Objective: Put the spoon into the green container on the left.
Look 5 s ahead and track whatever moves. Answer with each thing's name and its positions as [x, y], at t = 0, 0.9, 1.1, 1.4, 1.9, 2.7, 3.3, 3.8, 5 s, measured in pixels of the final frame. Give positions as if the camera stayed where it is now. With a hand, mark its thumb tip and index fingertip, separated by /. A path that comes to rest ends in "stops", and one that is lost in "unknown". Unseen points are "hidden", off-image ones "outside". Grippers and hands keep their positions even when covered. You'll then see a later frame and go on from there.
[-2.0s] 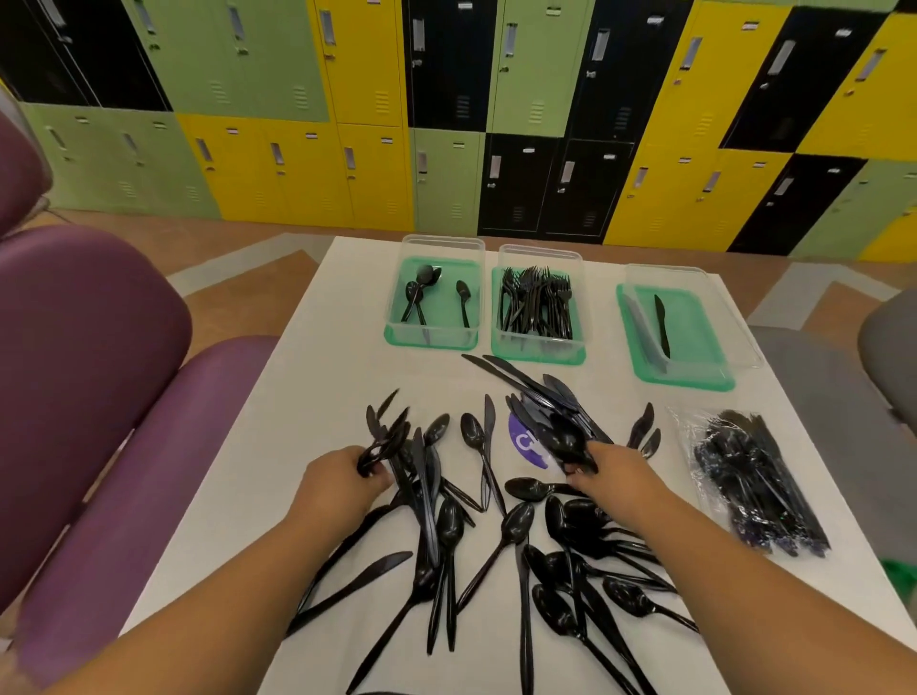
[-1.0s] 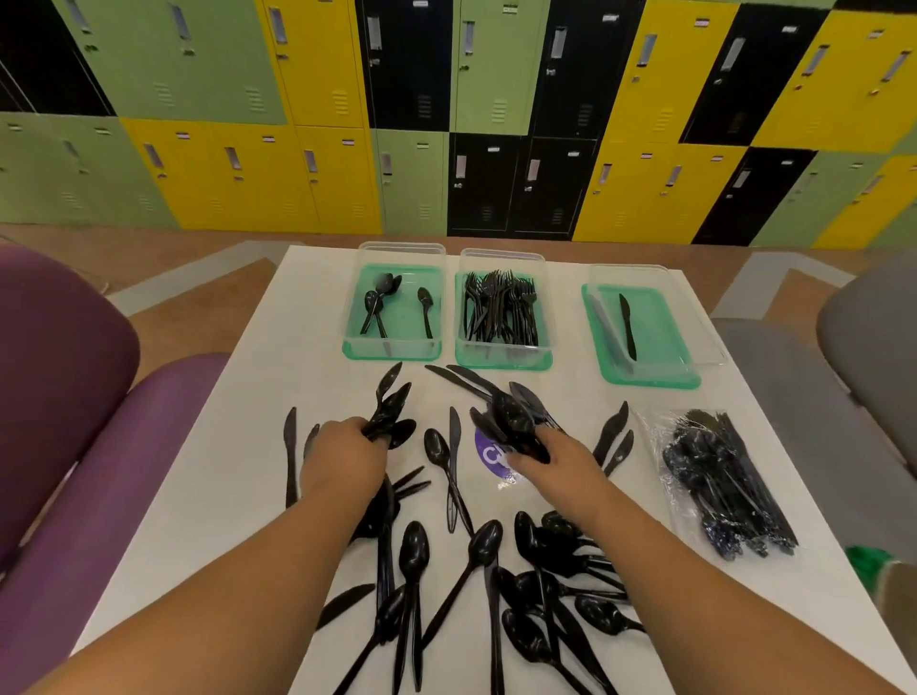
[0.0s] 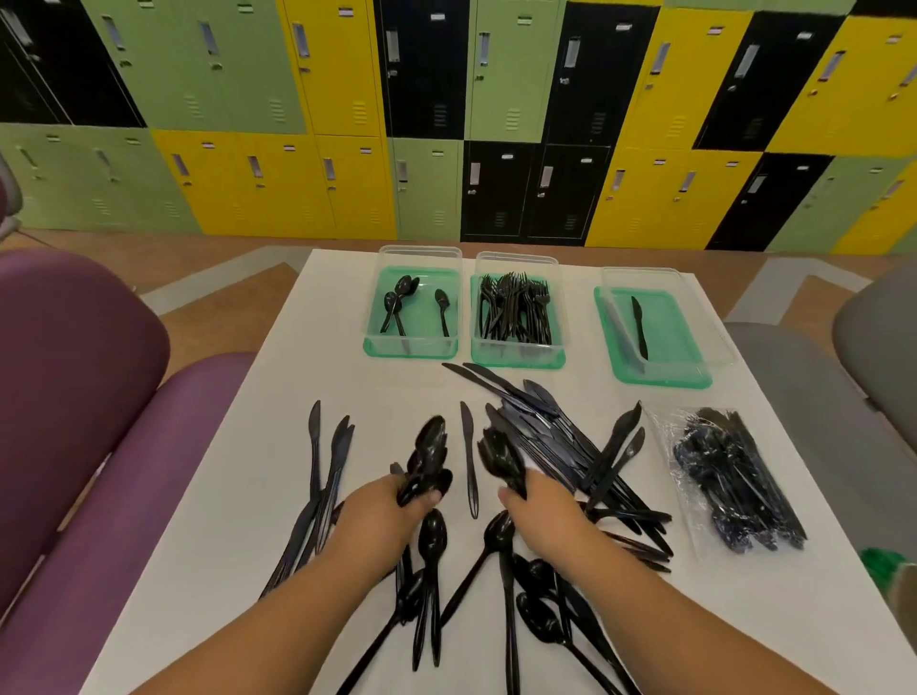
bunch of black plastic spoons: [424, 467] [425, 507] [421, 504] [422, 500] [458, 490] [520, 492] [467, 476] [454, 486] [428, 623]
bunch of black plastic spoons: [503, 460] [564, 469] [607, 472] [597, 505] [599, 516] [610, 496] [598, 534] [609, 550] [570, 582]
left hand: [438, 485]/[422, 484] [432, 530]/[426, 545] [429, 517]/[427, 530] [428, 511]/[427, 524] [472, 515]/[461, 517] [515, 522]/[506, 531] [474, 492]/[475, 489] [473, 485]/[467, 516] [422, 660]/[423, 626]
right hand: [498, 485]/[501, 490] [560, 499]/[563, 518] [618, 496]/[618, 485] [611, 535]/[610, 505] [606, 541]/[597, 517] [621, 534]/[623, 526] [614, 574]/[604, 547] [628, 573]/[623, 560] [602, 593]/[597, 583]

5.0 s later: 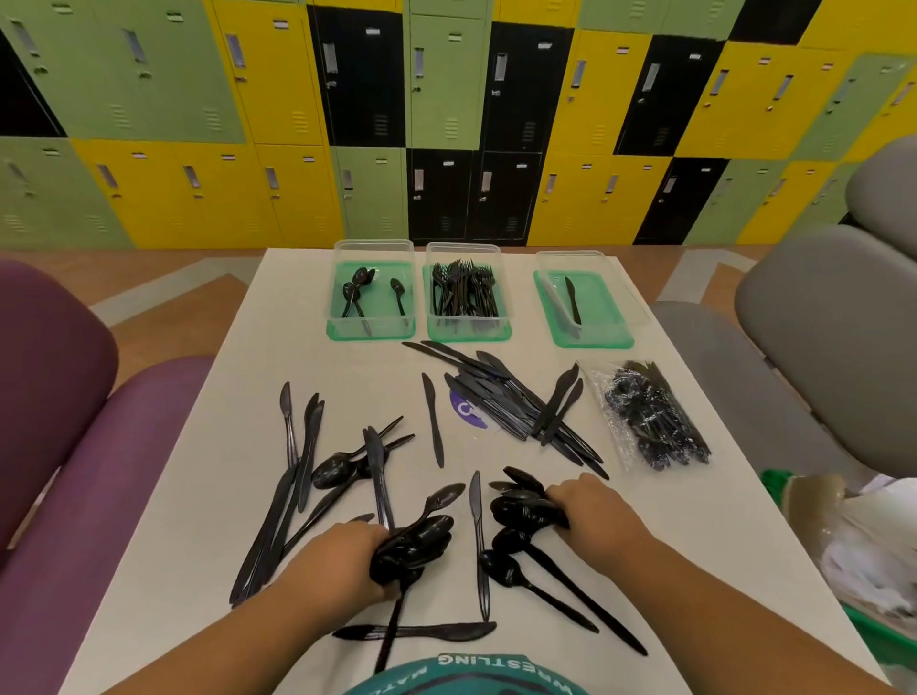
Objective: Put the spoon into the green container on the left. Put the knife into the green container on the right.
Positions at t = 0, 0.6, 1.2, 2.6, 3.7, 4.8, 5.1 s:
bunch of black plastic spoons: [408, 549] [432, 553] [389, 539] [376, 356] [367, 282] [369, 295] [369, 295]
bunch of black plastic spoons: [527, 507] [523, 509] [509, 544] [462, 334] [396, 274] [394, 292] [394, 292]
left hand: [406, 577]/[404, 554] [431, 587]/[408, 563] [378, 558]/[372, 530] [385, 376]/[382, 373] [361, 291]/[362, 290] [344, 470]/[337, 458] [326, 465]/[337, 457]
right hand: [554, 510]/[549, 505] [533, 531]/[532, 524] [531, 567]/[525, 552] [447, 359]/[454, 366] [378, 294]/[376, 299] [403, 453]/[395, 457] [413, 454]/[404, 458]

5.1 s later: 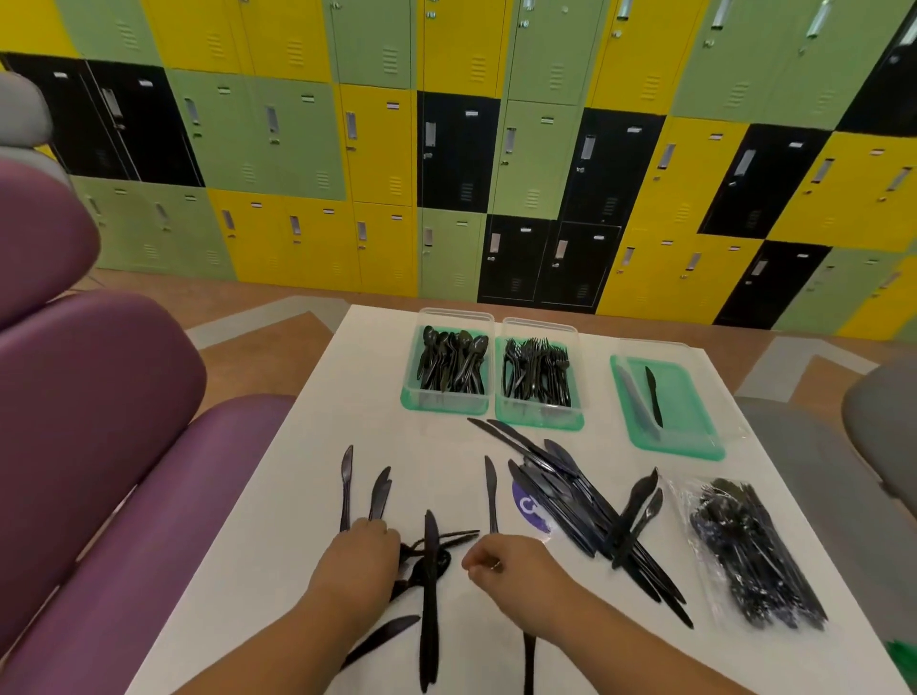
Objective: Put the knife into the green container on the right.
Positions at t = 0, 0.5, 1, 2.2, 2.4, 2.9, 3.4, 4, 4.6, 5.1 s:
small bunch of black plastic spoons: [415, 559] [432, 554] [428, 563] [454, 512] [455, 484] [435, 328] [440, 346] [439, 345] [431, 357] [431, 357]
bunch of black plastic knives: [430, 599] [430, 599] [430, 599] [430, 599] [430, 599] [430, 599] [430, 599] [430, 599] [430, 599] [490, 604]
left hand: [377, 550]/[389, 540] [432, 522]/[447, 515] [394, 539]/[406, 534] [471, 510]/[478, 534] [459, 485]/[475, 500] [444, 341]/[430, 342] [442, 351]/[438, 349] [447, 377]/[433, 380] [449, 561]/[459, 571] [468, 605]/[470, 595]
right hand: [471, 562]/[461, 565] [467, 534]/[449, 500] [478, 540]/[455, 511] [465, 528]/[448, 529] [464, 518]/[458, 472] [528, 467]/[513, 460] [534, 459]/[521, 450] [538, 475]/[526, 467] [563, 602]/[566, 593] outside

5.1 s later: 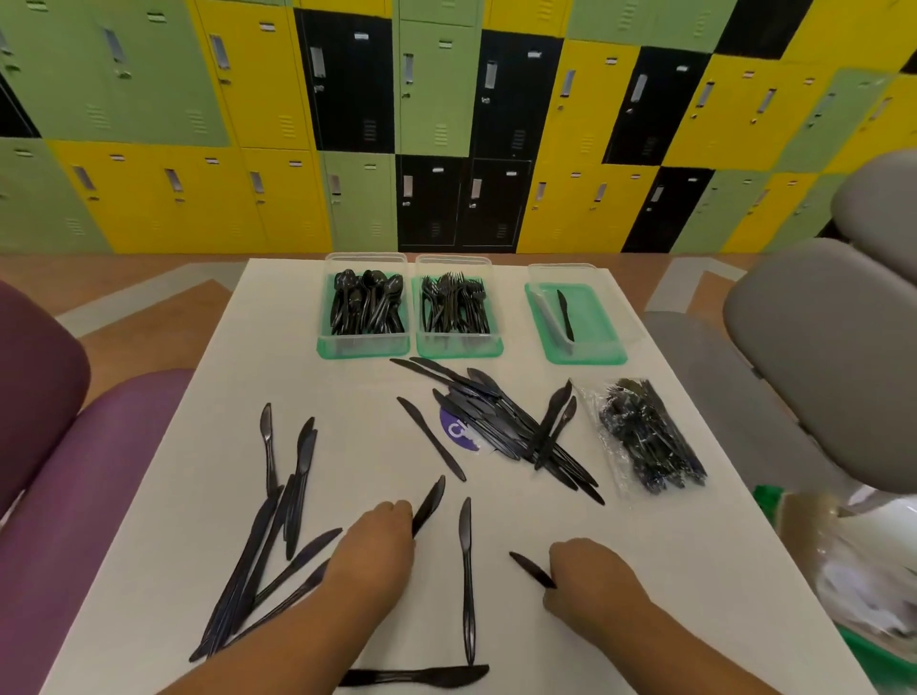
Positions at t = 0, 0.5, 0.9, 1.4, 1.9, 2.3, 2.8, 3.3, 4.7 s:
bunch of black plastic knives: [420, 516] [403, 552] [415, 579] [430, 634] [434, 583] [313, 586] [346, 586] [341, 459] [310, 453]
bunch of black plastic knives: [542, 576] [471, 520] [499, 524] [505, 532] [500, 507] [482, 498] [550, 428] [546, 391] [499, 422]
left hand: [406, 526]/[407, 518] [384, 553]/[396, 547] [403, 598]/[412, 586] [419, 643]/[421, 618] [405, 583]/[418, 577] [320, 617]/[302, 603] [335, 575]/[352, 570] [356, 437]/[350, 454] [325, 451]/[312, 456]
right hand: [546, 580]/[559, 582] [454, 553]/[475, 535] [506, 549]/[510, 537] [507, 548]/[517, 558] [498, 510]/[498, 506] [482, 506]/[481, 514] [546, 440]/[558, 450] [551, 414]/[557, 421] [503, 446]/[519, 445]

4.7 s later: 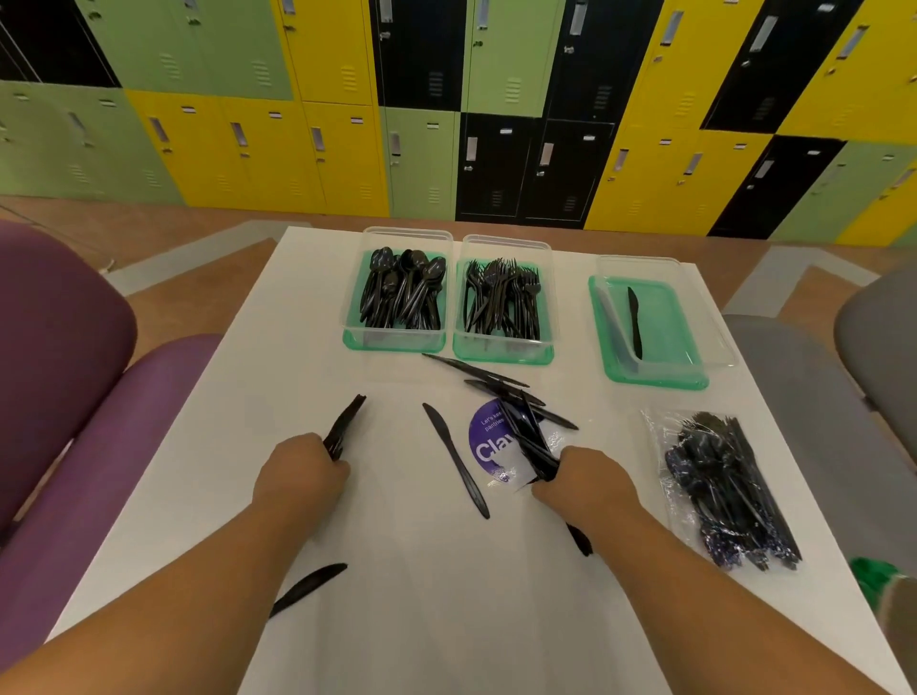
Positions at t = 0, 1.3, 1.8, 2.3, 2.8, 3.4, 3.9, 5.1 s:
bunch of black plastic knives: [338, 434] [430, 444] [398, 430] [401, 423] [457, 468] [470, 454] [555, 380] [638, 322]
bunch of black plastic knives: [537, 451] [444, 465] [415, 447] [416, 441] [456, 476] [474, 463] [558, 387] [646, 322]
left hand: [335, 460]/[321, 464] [451, 434]/[461, 444] [400, 396]/[399, 394] [419, 375]/[404, 385] [496, 483]/[492, 474] [496, 412]/[502, 440] [585, 357]/[587, 370] [451, 380]/[460, 381]
right hand: [539, 481]/[558, 485] [436, 482]/[437, 446] [425, 529]/[459, 439] [506, 449]/[470, 458] [517, 353]/[493, 363] [489, 467]/[476, 466] [534, 379]/[523, 353] [664, 329]/[675, 325]

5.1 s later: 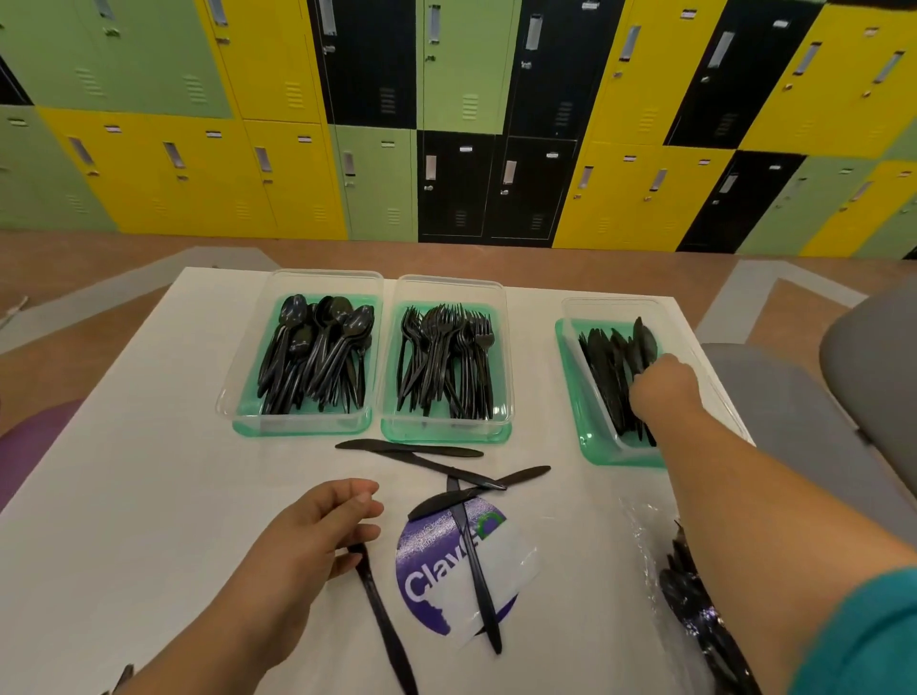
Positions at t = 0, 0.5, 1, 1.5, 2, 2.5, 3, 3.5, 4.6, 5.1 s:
bunch of black plastic knives: [613, 375] [634, 386] stops
bunch of black plastic knives: [623, 375] [641, 382] stops
small bunch of black plastic knives: hidden hidden outside outside outside outside outside outside outside [455, 484]
small bunch of black plastic knives: [461, 496] [461, 496] [447, 557] [439, 572] [438, 547] [303, 675] outside [393, 654] outside [674, 432]
left hand: [364, 491]/[379, 488] [304, 530]/[321, 520] outside/[129, 660] outside outside outside outside outside [303, 677]/[315, 648] [418, 489]/[440, 448]
right hand: [645, 385]/[657, 378] [507, 428]/[495, 421] [451, 560]/[437, 531] [465, 574]/[471, 574] [445, 592]/[469, 585] [338, 692]/outside outside outside outside [664, 453]/[653, 445]

